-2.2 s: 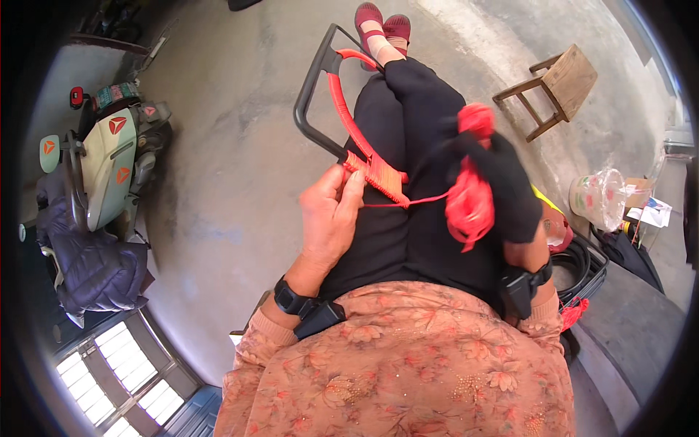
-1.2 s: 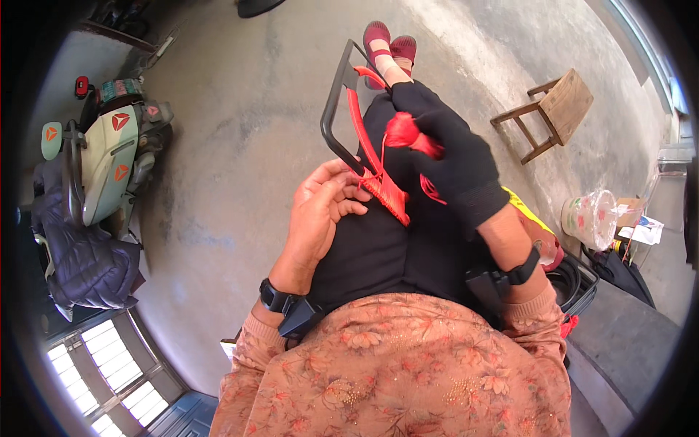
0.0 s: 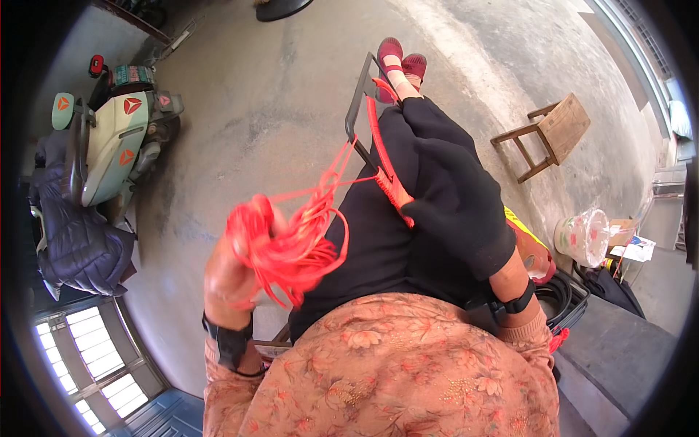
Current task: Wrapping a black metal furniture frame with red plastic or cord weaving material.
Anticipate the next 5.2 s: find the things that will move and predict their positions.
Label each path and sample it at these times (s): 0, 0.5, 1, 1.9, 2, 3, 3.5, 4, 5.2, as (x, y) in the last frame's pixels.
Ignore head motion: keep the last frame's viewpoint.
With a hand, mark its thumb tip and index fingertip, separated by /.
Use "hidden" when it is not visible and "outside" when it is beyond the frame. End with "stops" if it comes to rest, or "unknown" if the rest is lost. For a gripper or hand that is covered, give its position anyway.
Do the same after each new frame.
red plastic cord bundle: (282, 247) (149, 360) (223, 240) (356, 204) (357, 202) (363, 197) (301, 162) (373, 161) (404, 191)
black metal frame with red wrapping: (374, 137) (366, 109) (366, 109) (371, 137) (371, 137) (370, 137) (372, 131) stops
left hand: (233, 218)/(265, 206) (139, 378)/(152, 354) (178, 223)/(202, 203) (373, 189)/(363, 168) (372, 187)/(364, 169) (376, 183)/(371, 177) (299, 169)/(295, 141) (362, 172)/(359, 162) (306, 273)/(321, 274)
right hand: (422, 199)/(432, 142) (369, 209)/(347, 150) (430, 265)/(413, 251) (475, 303)/(445, 307) (480, 311)/(447, 316) (491, 303)/(463, 326) (522, 220)/(514, 198) (387, 164)/(389, 146) (393, 206)/(405, 178)

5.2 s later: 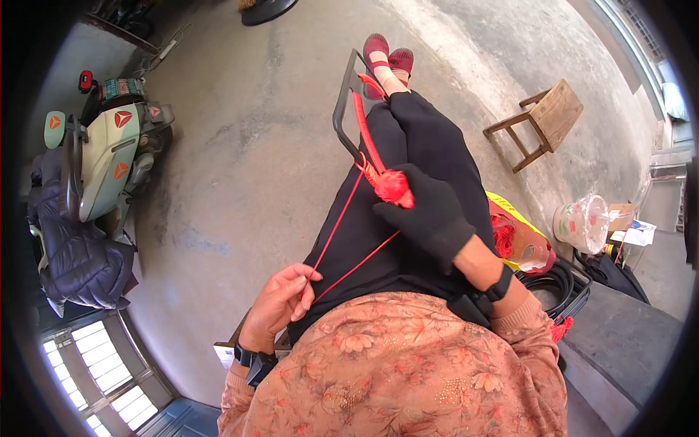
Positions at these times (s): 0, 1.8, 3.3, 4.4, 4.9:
red plastic cord bundle: (393, 188) (180, 316) (321, 184) (498, 199) (417, 183)
left hand: (300, 276)/(315, 276) (150, 331)/(154, 302) (326, 174)/(314, 152) (343, 204)/(358, 193) (310, 258)/(326, 251)
right hand: (382, 204)/(393, 174) (345, 253)/(338, 222) (500, 226)/(495, 222) (531, 144)/(485, 146) (411, 176)/(398, 171)

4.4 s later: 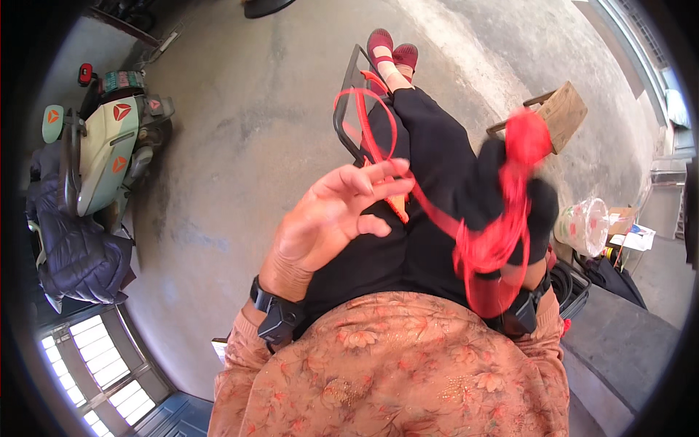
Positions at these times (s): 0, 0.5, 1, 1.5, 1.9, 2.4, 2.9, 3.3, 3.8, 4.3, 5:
red plastic cord bundle: (506, 202) (424, 183) (433, 178) (360, 152) (248, 157) (224, 231) (350, 188) (279, 141) (401, 127) (357, 136) (508, 223)
left hand: (350, 205)/(366, 194) (313, 257)/(329, 250) (282, 302)/(304, 300) (359, 169)/(365, 151) (198, 167)/(218, 139) (195, 215)/(206, 188) (378, 181)/(357, 171) (287, 153)/(272, 132) (326, 159)/(317, 137) (346, 136)/(339, 122) (292, 169)/(344, 161)
right hand: (541, 149)/(495, 148) (418, 176)/(405, 170) (429, 148)/(417, 145) (383, 166)/(371, 128) (385, 156)/(401, 85) (386, 277)/(385, 261) (417, 297)/(411, 297) (406, 150)/(403, 128) (393, 135)/(393, 106) (426, 138)/(424, 119) (504, 241)/(475, 177)

